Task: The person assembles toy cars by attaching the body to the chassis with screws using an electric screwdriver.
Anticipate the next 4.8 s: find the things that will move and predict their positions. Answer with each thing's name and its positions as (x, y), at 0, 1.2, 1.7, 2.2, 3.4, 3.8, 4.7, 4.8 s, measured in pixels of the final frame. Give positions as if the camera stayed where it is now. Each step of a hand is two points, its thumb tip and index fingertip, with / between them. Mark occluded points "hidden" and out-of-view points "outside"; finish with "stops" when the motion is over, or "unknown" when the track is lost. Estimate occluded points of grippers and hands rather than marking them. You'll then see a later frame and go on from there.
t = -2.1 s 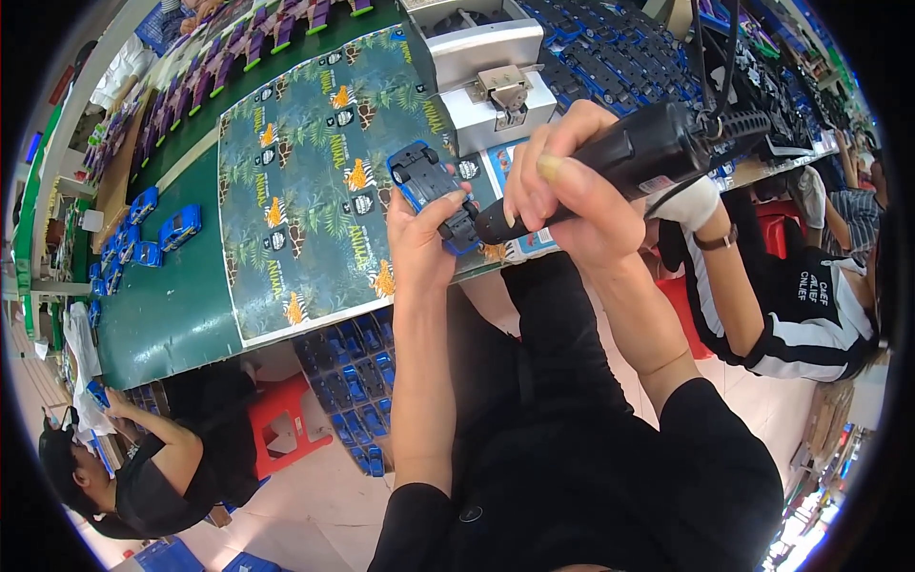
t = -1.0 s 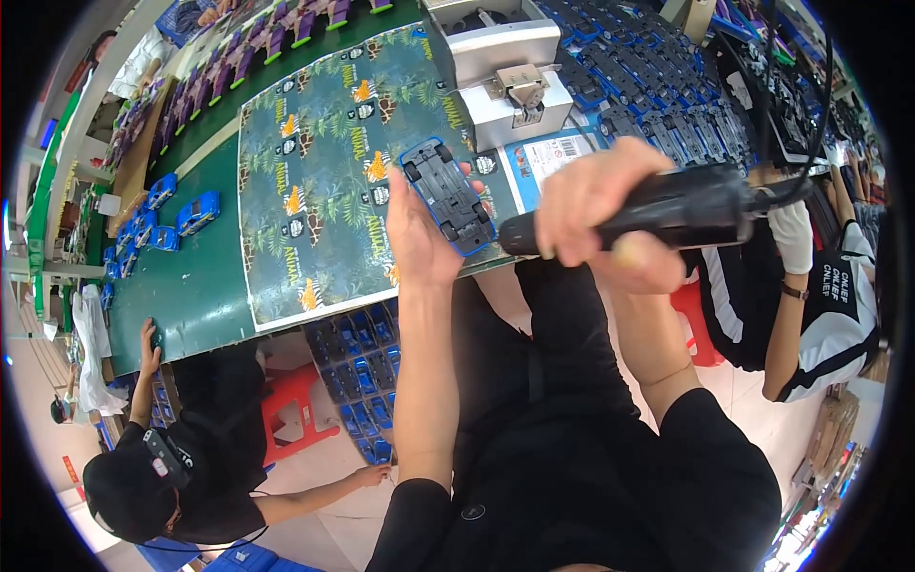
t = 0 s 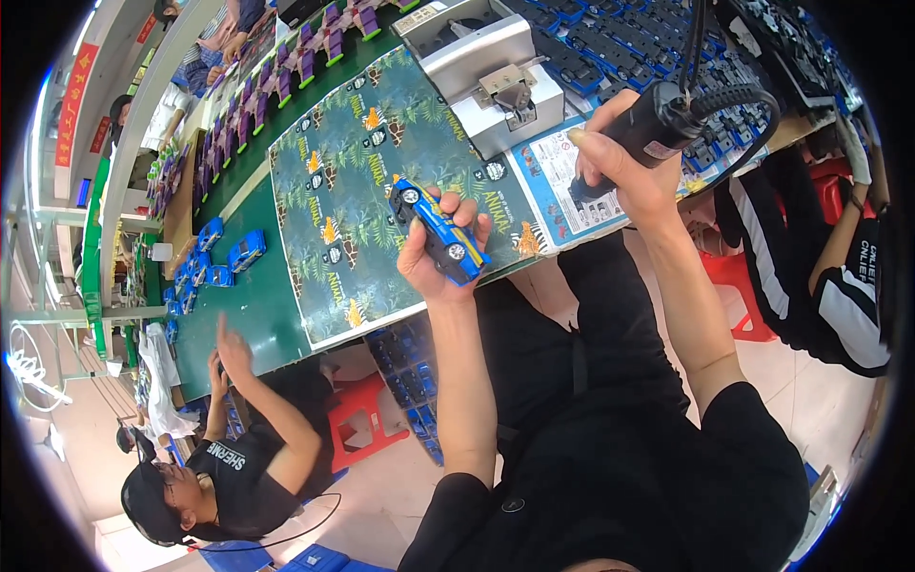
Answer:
black electric screwdriver: (636, 139) hidden hidden (641, 95) (651, 180) (628, 174) (838, 255) (835, 253)
blue toy car: (440, 232) (478, 449) (465, 449) (465, 449) hidden hidden hidden hidden
left hand: (413, 228)/(433, 193) (515, 450)/(508, 449) (511, 453)/(503, 464) (502, 452)/(500, 455) (274, 172)/(270, 178) (275, 148)/(272, 158) (649, 125)/(598, 126) (651, 135)/(606, 132)

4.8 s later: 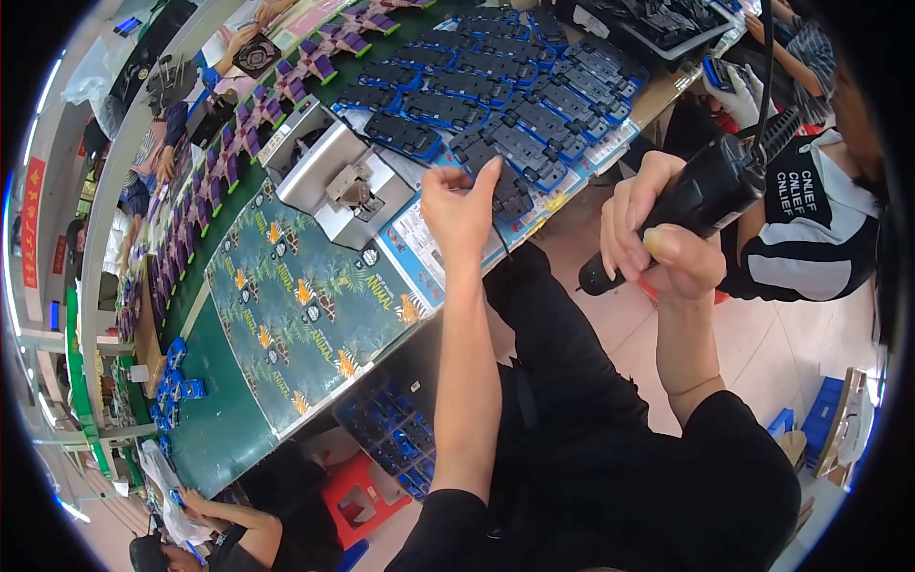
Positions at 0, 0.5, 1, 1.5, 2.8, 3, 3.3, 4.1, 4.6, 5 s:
black electric screwdriver: (683, 209) (625, 216) (452, 178) (410, 164) (410, 164) (410, 164) (410, 164) (410, 164) (416, 157) (314, 143)
blue toy car: (495, 177) (499, 175) (400, 292) (407, 289) (395, 303) (400, 292) (406, 290) (411, 320) (383, 300) (392, 297)
left hand: (498, 168)/(461, 180) (502, 162)/(461, 171) (376, 276)/(390, 262) (416, 284)/(404, 272) (362, 288)/(376, 272) (371, 275)/(380, 262) (387, 269)/(391, 257) (425, 315)/(402, 284) (369, 284)/(363, 260) (379, 275)/(374, 264)
right hand: (648, 235)/(641, 219) (604, 215)/(599, 210) (412, 167)/(425, 160) (403, 301)/(406, 225) (411, 327)/(412, 307) (418, 306)/(416, 298) (423, 295)/(420, 296) (393, 316)/(382, 292) (407, 126)/(411, 101) (256, 109)/(284, 125)

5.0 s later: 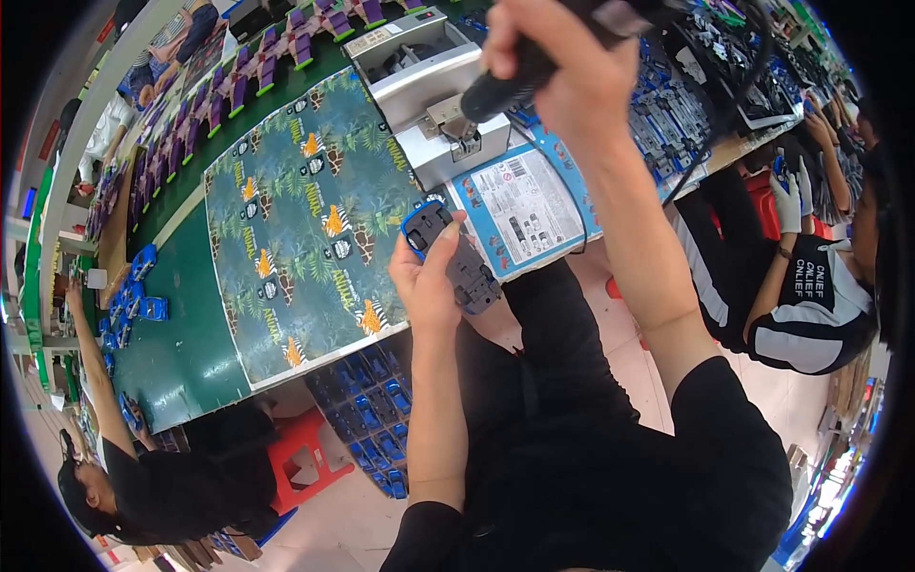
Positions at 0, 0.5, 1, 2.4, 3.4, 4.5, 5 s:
black electric screwdriver: (550, 50) (467, 62) (534, 144) (551, 44) (551, 190) (462, 171) (600, 188)
blue toy car: (450, 257) (455, 257) (458, 255) (412, 242) (413, 240) (422, 271) (428, 248)
left hand: (448, 229)/(442, 215) (455, 229)/(448, 213) (463, 229)/(457, 213) (410, 237)/(389, 204) (431, 232)/(405, 208) (372, 215)/(398, 192) (416, 259)/(412, 207)
right hand: outside/(511, 10) (392, 11)/(417, 40) (530, 95)/(513, 107) outside/(503, 19) (487, 188)/(501, 189) (399, 276)/(449, 242) (554, 170)/(563, 169)

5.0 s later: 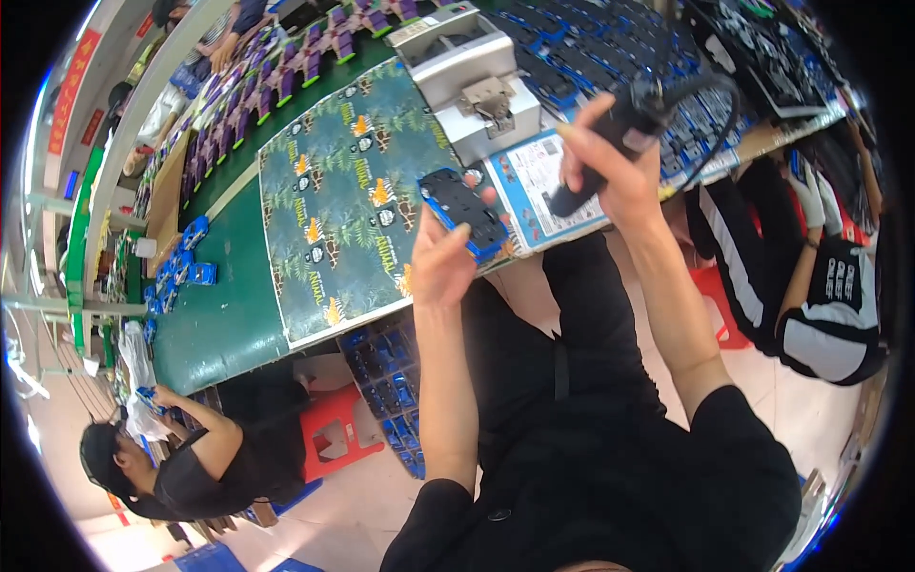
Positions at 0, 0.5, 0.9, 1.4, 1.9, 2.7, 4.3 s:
black electric screwdriver: (608, 147) (591, 148) (594, 151) (593, 152) (602, 146) (604, 148) (626, 120)
blue toy car: (463, 214) (439, 223) (372, 247) (369, 258) (377, 260) (378, 256) (467, 443)
left hand: (451, 222)/(450, 179) (381, 217)/(415, 179) (349, 240)/(369, 209) (339, 264)/(367, 222) (342, 259)/(372, 227) (339, 259)/(373, 222) (462, 454)/(460, 461)
right hand: (568, 134)/(579, 136) (569, 116)/(574, 118) (580, 114)/(583, 119) (579, 121)/(580, 124) (578, 127)/(576, 126) (580, 131)/(581, 127) (618, 48)/(613, 57)

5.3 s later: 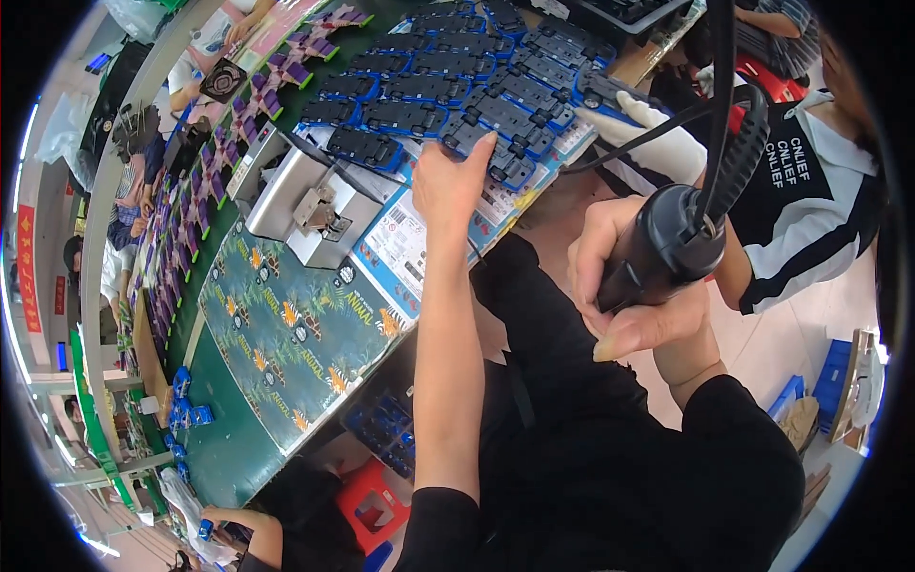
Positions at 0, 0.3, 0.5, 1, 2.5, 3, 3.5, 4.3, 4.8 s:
black electric screwdriver: (658, 255) (628, 253) (515, 298) (339, 263) (273, 320) (286, 325) (232, 231) (282, 322) (290, 350)
blue toy car: (488, 150) (413, 238) (328, 344) (329, 364) (379, 335) (374, 338) (332, 346) (339, 337) (343, 334)
left hand: (493, 143)/(453, 161) (386, 227)/(388, 207) (297, 339)/(317, 314) (302, 350)/(318, 327) (365, 307)/(358, 296) (361, 310)/(352, 296) (314, 338)/(311, 318) (339, 330)/(319, 307) (338, 326)/(321, 306)
right hand: (620, 347)/(599, 269) (594, 321)/(580, 256) (514, 328)/(506, 277) (305, 243)/(318, 222) (253, 347)/(264, 324) (266, 352)/(284, 325) (182, 226)/(214, 223) (250, 298)/(264, 299) (279, 376)/(288, 360)

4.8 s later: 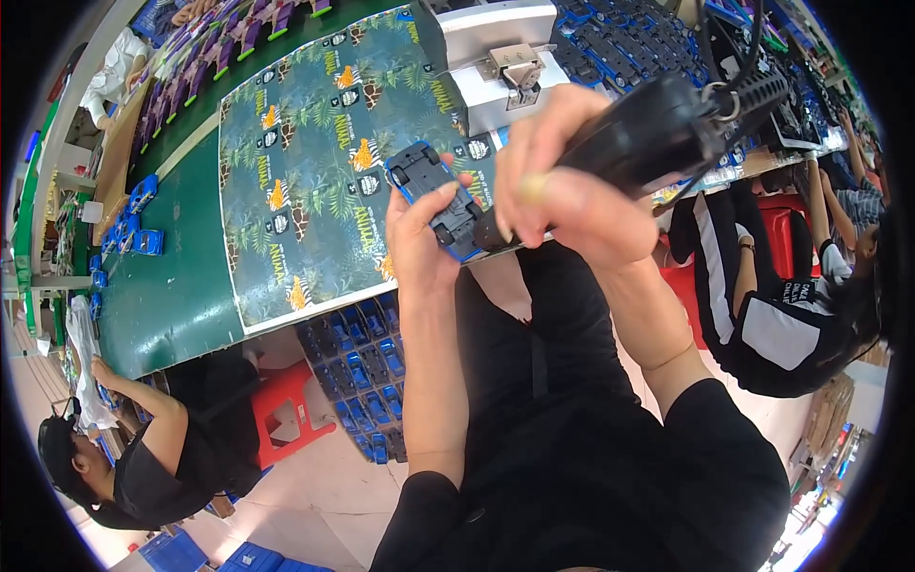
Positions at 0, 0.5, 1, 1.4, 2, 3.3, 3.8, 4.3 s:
black electric screwdriver: (608, 160) (578, 184) (618, 201) (630, 129) (640, 143) (805, 236) (702, 187) (637, 168)
blue toy car: (440, 202) (444, 201) (436, 206) (406, 222) (268, 234) hidden hidden hidden
blue toy car: hidden hidden hidden hidden hidden (658, 146) (574, 194) (565, 169)
left hand: (448, 188)/(427, 159) (439, 174)/(430, 153) (376, 178)/(427, 157) (345, 188)/(412, 158) (305, 274)/(267, 211) (666, 138)/(626, 127) (588, 169)/(566, 143) (588, 181)/(554, 133)
right hand: (535, 182)/(545, 172) (531, 262)/(529, 199) (596, 265)/(573, 187) (575, 113)/(589, 116) (619, 114)/(621, 119) (806, 242)/(795, 222) (653, 178)/(651, 147) (566, 195)/(593, 127)

